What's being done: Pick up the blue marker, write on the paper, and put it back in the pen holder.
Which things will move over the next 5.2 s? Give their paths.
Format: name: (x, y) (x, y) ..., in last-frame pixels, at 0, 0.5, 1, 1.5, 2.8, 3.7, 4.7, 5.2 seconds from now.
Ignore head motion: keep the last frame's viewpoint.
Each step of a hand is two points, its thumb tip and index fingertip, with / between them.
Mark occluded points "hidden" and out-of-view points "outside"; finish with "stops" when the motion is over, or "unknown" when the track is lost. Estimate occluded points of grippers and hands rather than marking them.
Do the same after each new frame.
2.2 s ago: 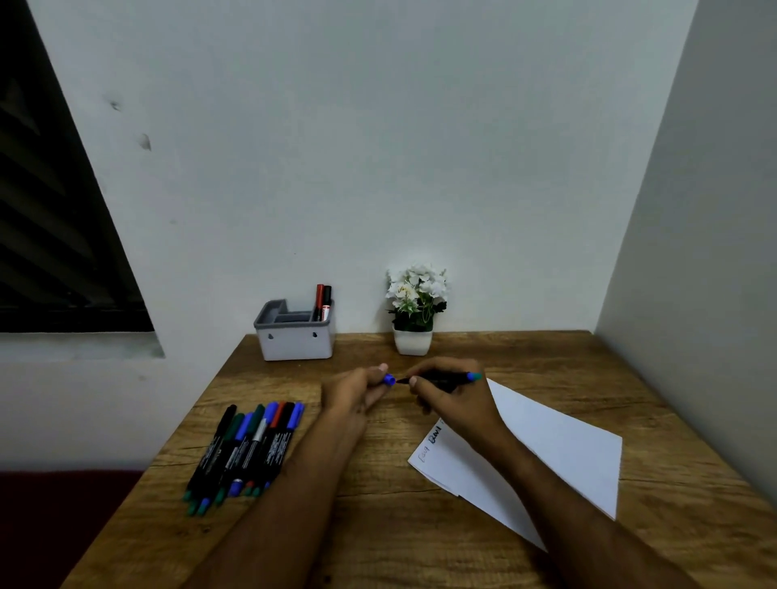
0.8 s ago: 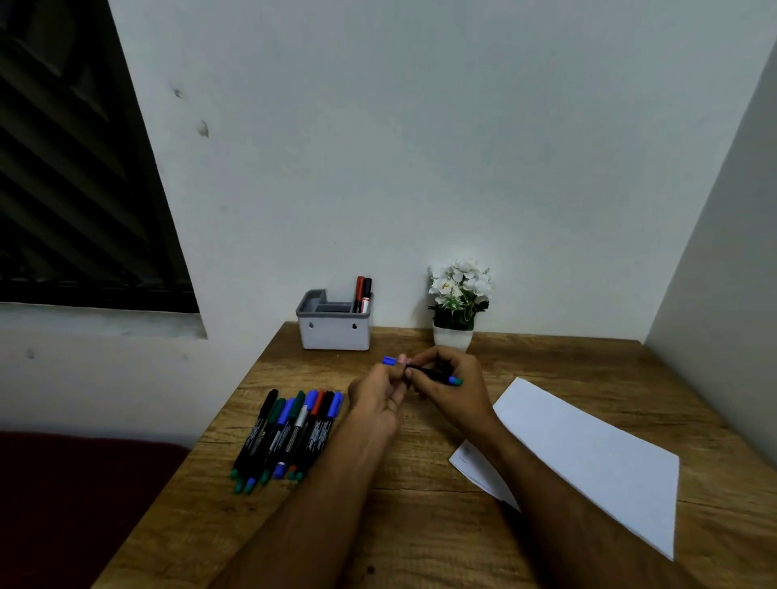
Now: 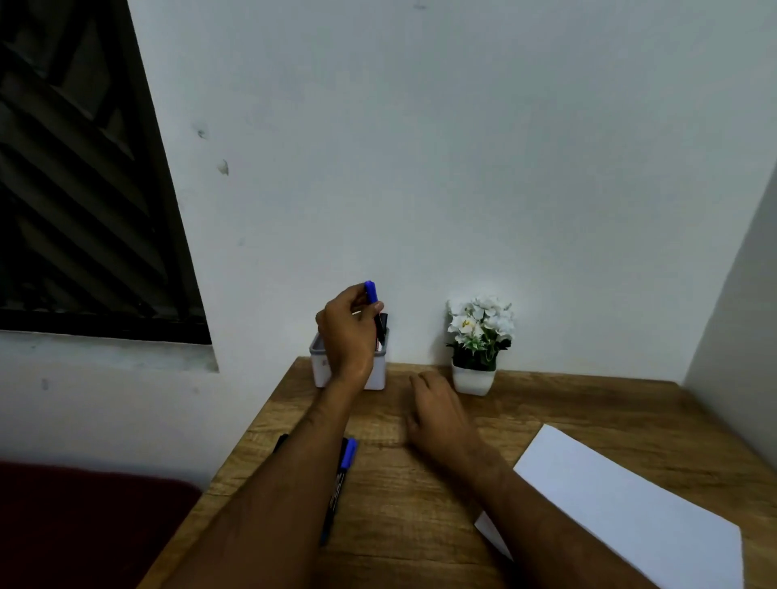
blue marker with teal end: (374, 308) (376, 328) (373, 335) stops
blue marker with blue end: (339, 486) (339, 486) (339, 486) (339, 486) (480, 445) (541, 441) (574, 458) (573, 460)
blue marker cap: hidden hidden hidden hidden (444, 404) (466, 441) (460, 445) (460, 445)
left hand: (378, 305)/(370, 288) (368, 332)/(374, 322) (363, 358)/(364, 350) (357, 411)/(359, 407) (438, 412)/(438, 402) (462, 433)/(455, 426) (498, 487)/(511, 451) (496, 487)/(511, 451)
right hand: (413, 408)/(409, 382) (419, 414)/(416, 386) (408, 420)/(407, 386) (405, 434)/(408, 400) (468, 423)/(466, 447) (522, 442)/(505, 427) (532, 467)/(527, 464) (529, 470)/(528, 474)

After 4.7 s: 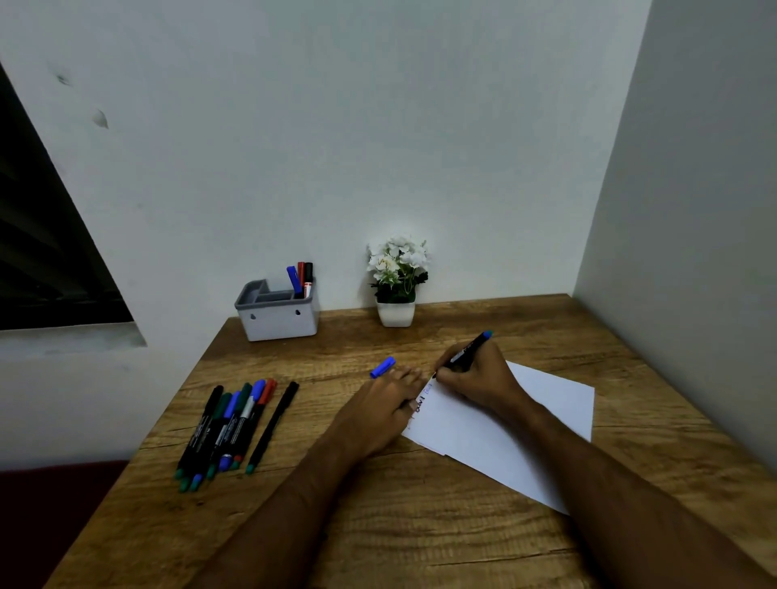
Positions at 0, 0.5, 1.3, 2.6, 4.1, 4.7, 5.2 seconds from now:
blue marker with blue end: (464, 353) (464, 355) (464, 353) (473, 347) (425, 338) (364, 355) (334, 342)
blue marker cap: (382, 367) (382, 367) (382, 367) (382, 367) (354, 347) (333, 352) (307, 339)
left hand: (415, 395)/(426, 364) (414, 395)/(426, 364) (413, 397)/(425, 367) (414, 397)/(427, 369) (351, 337)/(347, 334) (333, 354)/(327, 344) (313, 338)/(305, 333)
right hand: (443, 374)/(438, 372) (441, 377)/(439, 380) (443, 370)/(441, 372) (452, 362)/(450, 369) (409, 335)/(398, 330) (352, 353)/(350, 346) (321, 343)/(326, 341)

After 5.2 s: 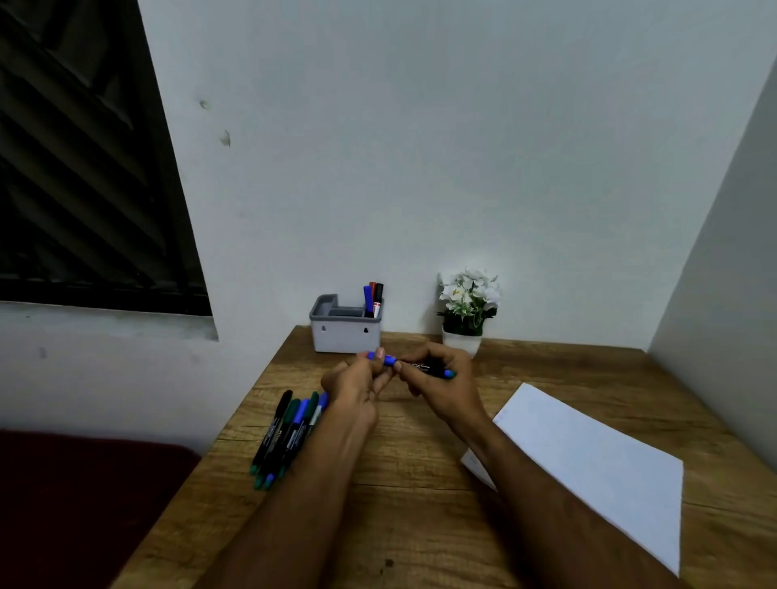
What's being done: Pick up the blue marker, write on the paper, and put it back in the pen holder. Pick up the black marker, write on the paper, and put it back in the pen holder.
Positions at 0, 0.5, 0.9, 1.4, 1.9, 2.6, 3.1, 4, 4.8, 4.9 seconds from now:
blue marker with blue end: (415, 367) (354, 340) (313, 285) (312, 291) (313, 308) stops
black marker with green end: (340, 438) (340, 438) (340, 438) (340, 438) (340, 438) (340, 438) (394, 405) (482, 400) (550, 370) (555, 376)
black marker cap: hidden hidden hidden hidden hidden hidden hidden (435, 371) (434, 393) (434, 393)
left hand: (387, 359)/(379, 353) (338, 330)/(327, 325) (310, 276)/(299, 264) (306, 294)/(306, 280) (309, 317)/(301, 306) (369, 406)/(361, 396) (385, 362)/(391, 351) (450, 374)/(434, 371) (475, 423)/(481, 407) (477, 428)/(482, 404)
right hand: (397, 365)/(401, 364) (379, 372)/(378, 362) (358, 365)/(351, 356) (354, 369)/(350, 355) (361, 375)/(357, 356) (390, 388)/(387, 369) (388, 380)/(390, 396) (471, 383)/(470, 404) (524, 377)/(518, 370) (528, 378)/(524, 381)

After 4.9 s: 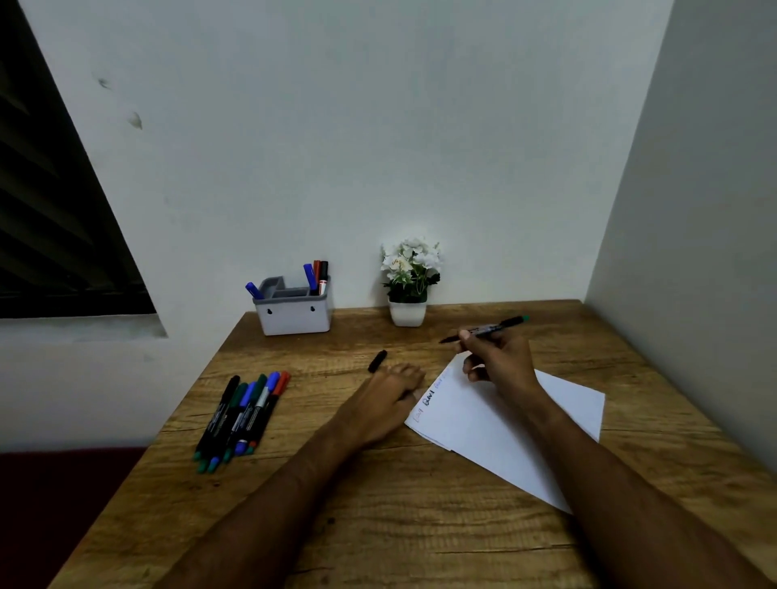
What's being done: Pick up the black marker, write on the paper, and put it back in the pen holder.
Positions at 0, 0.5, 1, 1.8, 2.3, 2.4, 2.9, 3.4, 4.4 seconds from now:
black marker with green end: (484, 330) (478, 352) (475, 351) (475, 350) (476, 347) (477, 345) (479, 346) (480, 344) (458, 328)
left hand: (419, 388)/(425, 365) (418, 398)/(432, 367) (418, 398)/(434, 366) (418, 398)/(434, 367) (419, 396)/(434, 365) (419, 398)/(434, 366) (417, 398)/(434, 368) (417, 399)/(434, 367) (395, 361)/(400, 337)
right hand: (463, 335)/(461, 339) (459, 361)/(453, 362) (457, 366)/(448, 363) (454, 367)/(450, 368) (455, 365)/(451, 368) (455, 363)/(453, 366) (457, 363)/(455, 365) (457, 362)/(456, 365) (435, 340)/(429, 335)

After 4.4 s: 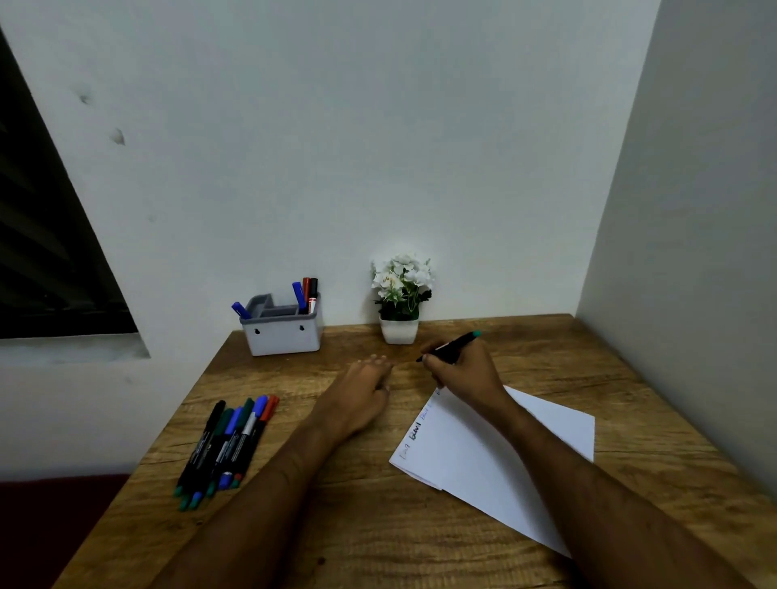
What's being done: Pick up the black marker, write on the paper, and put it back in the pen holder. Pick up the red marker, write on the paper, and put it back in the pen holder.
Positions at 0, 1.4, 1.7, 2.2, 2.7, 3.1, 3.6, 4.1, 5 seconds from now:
black marker with green end: (450, 347) (392, 371) (384, 359) (322, 352) (250, 281) (278, 294) (289, 301) stops
red marker with green end: (255, 440) (255, 440) (255, 440) (255, 440) (255, 440) (255, 440) (255, 440) (298, 418) (374, 379)
left hand: (387, 383)/(392, 357) (361, 364)/(359, 362) (353, 356)/(352, 353) (303, 349)/(294, 350) (249, 272)/(239, 266) (274, 289)/(273, 285) (276, 348)/(273, 342) (276, 375)/(277, 368) (351, 353)/(357, 350)
right hand: (427, 360)/(421, 356) (374, 369)/(376, 364) (360, 357)/(366, 364) (312, 370)/(321, 355) (316, 363)/(309, 354) (327, 362)/(318, 354) (328, 373)/(319, 362) (330, 382)/(324, 369) (362, 362)/(368, 390)

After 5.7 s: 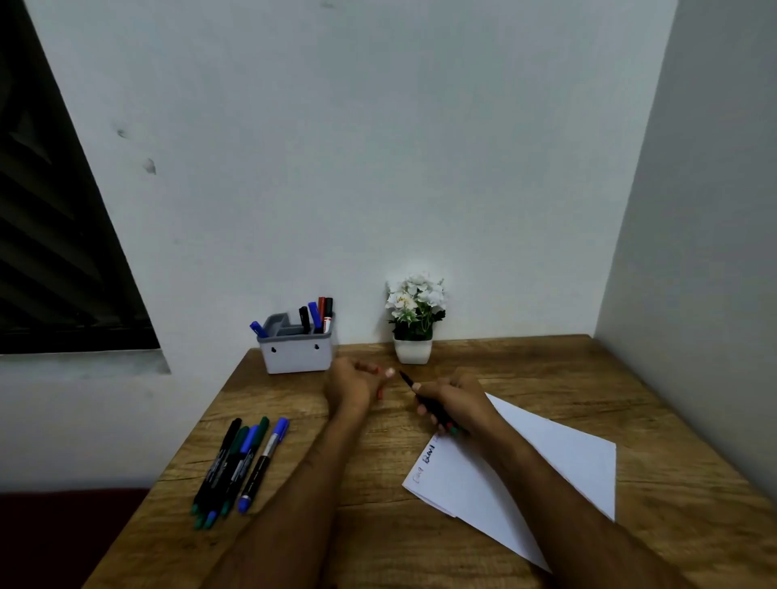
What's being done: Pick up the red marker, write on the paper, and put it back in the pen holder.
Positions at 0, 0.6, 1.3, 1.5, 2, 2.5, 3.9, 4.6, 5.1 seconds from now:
red marker with green end: (433, 406) (464, 348) (495, 381) (491, 387) (491, 387) (491, 383) (493, 383) (495, 376) (489, 368)
left hand: (393, 368)/(380, 369) (398, 393)/(385, 387) (434, 432)/(444, 406) (428, 433)/(445, 406) (429, 430)/(448, 403) (429, 430)/(449, 404) (430, 432)/(449, 405) (427, 417)/(436, 401) (384, 398)/(394, 399)
right hand: (416, 387)/(417, 409) (462, 367)/(447, 367) (477, 391)/(468, 388) (475, 401)/(470, 400) (472, 398)/(474, 405) (473, 396)/(473, 403) (475, 393)/(476, 398) (470, 382)/(471, 382) (462, 376)/(465, 376)

